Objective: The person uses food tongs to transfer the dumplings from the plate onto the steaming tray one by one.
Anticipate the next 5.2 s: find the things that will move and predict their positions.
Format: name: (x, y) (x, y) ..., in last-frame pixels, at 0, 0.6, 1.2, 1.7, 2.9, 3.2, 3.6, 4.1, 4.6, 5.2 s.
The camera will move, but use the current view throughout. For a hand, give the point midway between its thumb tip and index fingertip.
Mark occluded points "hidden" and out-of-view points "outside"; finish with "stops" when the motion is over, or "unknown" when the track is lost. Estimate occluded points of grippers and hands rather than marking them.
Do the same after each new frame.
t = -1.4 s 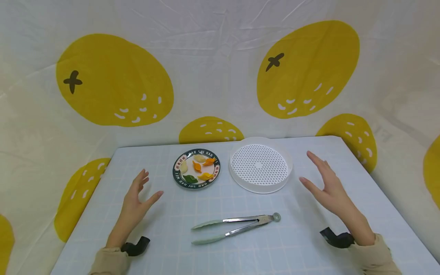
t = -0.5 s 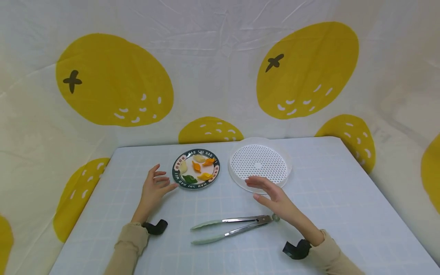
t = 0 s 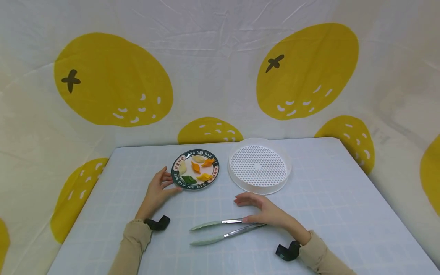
metal tongs with green tips: (236, 226) (236, 226) (235, 227) (235, 226) (232, 215) (234, 202) (235, 183) (238, 177) (236, 179) (235, 180)
right hand: (239, 211) (234, 226) (230, 232) (230, 232) (228, 219) (228, 206) (229, 187) (233, 180) (232, 183) (231, 184)

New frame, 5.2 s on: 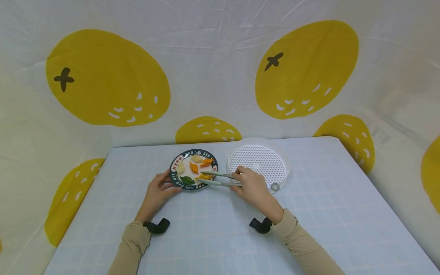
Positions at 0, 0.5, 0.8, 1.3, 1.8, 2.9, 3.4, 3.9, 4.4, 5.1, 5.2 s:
metal tongs with green tips: (234, 180) (235, 179) (238, 176) (249, 167) (268, 162) (282, 162) (283, 162) (278, 161) (268, 162) (240, 174) (237, 176)
yellow dumpling: (204, 176) (206, 174) (208, 170) (219, 158) (239, 151) (255, 151) stops
right hand: (230, 184) (232, 183) (234, 179) (245, 170) (266, 165) (281, 163) (282, 163) (277, 162) (267, 164) (237, 177) (234, 179)

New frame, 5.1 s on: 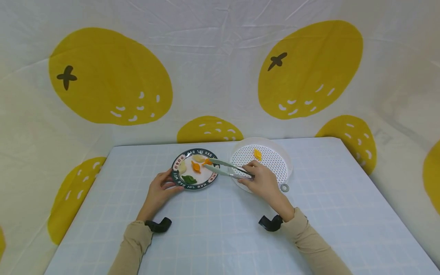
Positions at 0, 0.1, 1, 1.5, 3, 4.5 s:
metal tongs with green tips: (242, 173) (239, 176) (221, 187) (222, 187) (226, 185) (273, 170)
green dumpling: (189, 180) (189, 180) (189, 180) (189, 177) (196, 175) (248, 155)
right hand: (239, 176) (236, 179) (218, 190) (219, 191) (222, 188) (272, 172)

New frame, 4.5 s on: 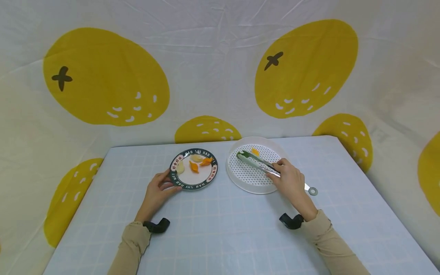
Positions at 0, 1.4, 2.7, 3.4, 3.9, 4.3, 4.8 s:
metal tongs with green tips: (271, 169) (263, 164) (218, 176) (218, 177) (221, 176) stops
right hand: (270, 171) (260, 166) (216, 180) (216, 181) (218, 178) stops

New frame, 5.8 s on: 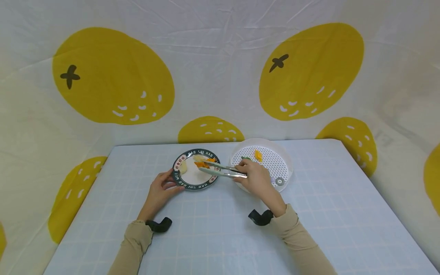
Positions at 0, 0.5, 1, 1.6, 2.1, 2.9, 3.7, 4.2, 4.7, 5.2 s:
metal tongs with green tips: (237, 172) (270, 161) (284, 168) (285, 168) (284, 169) (296, 167) (276, 160) (251, 157) (240, 156) (238, 158)
orange dumpling: (201, 164) (231, 151) (247, 165) (249, 170) (249, 172) stops
right hand: (233, 176) (270, 163) (283, 170) (285, 171) (284, 172) (293, 171) (272, 162) (248, 161) (237, 159) (235, 161)

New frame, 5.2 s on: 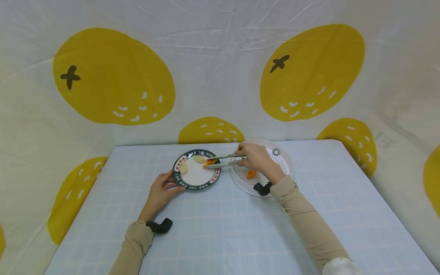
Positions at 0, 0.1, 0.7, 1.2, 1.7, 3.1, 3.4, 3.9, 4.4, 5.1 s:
metal tongs with green tips: (239, 159) (239, 159) (251, 156) (282, 157) (306, 162) (313, 161) (311, 160) (284, 156) (246, 156) (225, 161)
orange dumpling: (210, 163) (209, 163) (217, 158) (242, 155) (270, 158) (275, 165) stops
right hand: (236, 162) (235, 162) (247, 159) (277, 159) (303, 165) (309, 164) (305, 161) (282, 158) (242, 157) (223, 165)

